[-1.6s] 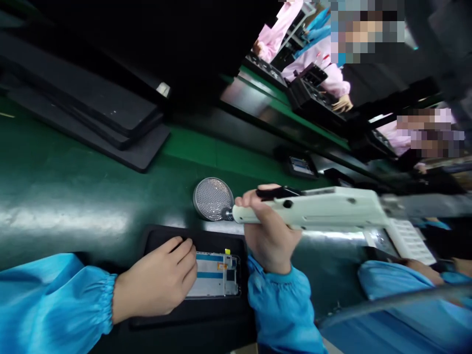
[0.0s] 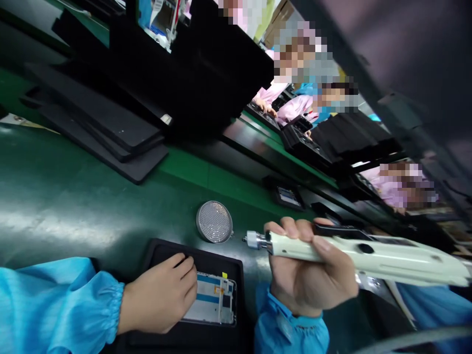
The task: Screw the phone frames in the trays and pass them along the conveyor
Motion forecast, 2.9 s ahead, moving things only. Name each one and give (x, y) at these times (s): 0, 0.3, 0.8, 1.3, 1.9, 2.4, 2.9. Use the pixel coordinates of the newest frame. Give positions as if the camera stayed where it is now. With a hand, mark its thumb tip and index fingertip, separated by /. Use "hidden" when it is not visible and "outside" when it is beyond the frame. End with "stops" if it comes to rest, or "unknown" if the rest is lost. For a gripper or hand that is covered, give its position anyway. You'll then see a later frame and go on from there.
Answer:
white electric screwdriver: (361, 256) (385, 281) (406, 311) (394, 309) (408, 310) (444, 320) (443, 317)
left hand: (189, 306)/(196, 281) (190, 304)/(196, 281) (188, 308)/(198, 286) (188, 310)/(197, 287) (254, 310)/(252, 297) (252, 301)/(255, 301) (253, 298)/(257, 303)
right hand: (317, 237)/(320, 224) (338, 259)/(346, 242) (380, 290)/(387, 276) (372, 280)/(388, 281) (385, 297)/(382, 275) (403, 304)/(393, 276) (393, 299)/(384, 273)

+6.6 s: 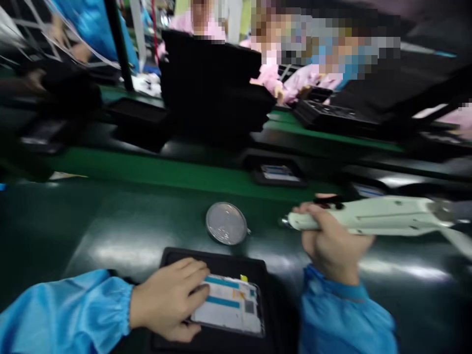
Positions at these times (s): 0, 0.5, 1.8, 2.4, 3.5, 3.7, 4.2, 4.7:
white electric screwdriver: (361, 216) (274, 210) (397, 232) (380, 285) (294, 279) (294, 280) (296, 285) (295, 298)
right hand: (317, 200)/(328, 199) (240, 208)/(245, 201) (345, 220)/(353, 205) (328, 263)/(329, 243) (252, 266)/(254, 254) (250, 266)/(253, 255) (253, 270)/(254, 257) (245, 277)/(247, 267)

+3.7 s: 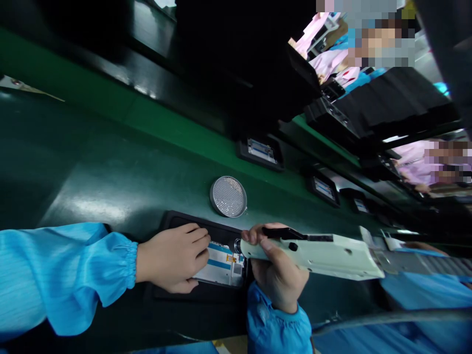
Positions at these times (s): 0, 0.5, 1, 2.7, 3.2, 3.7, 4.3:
white electric screwdriver: (311, 253) (313, 257) (313, 267) hidden hidden (458, 232) outside
silver phone frame with blue strips: (212, 263) (212, 263) (212, 263) (213, 282) (225, 299) (237, 295) (241, 299)
left hand: (198, 280)/(204, 251) (199, 281)/(205, 252) (200, 281)/(204, 252) (213, 296)/(217, 283) (226, 307)/(236, 297) (232, 310)/(246, 293) (231, 309)/(250, 298)
right hand: (262, 237)/(269, 227) (264, 240)/(271, 229) (257, 245)/(264, 237) unknown

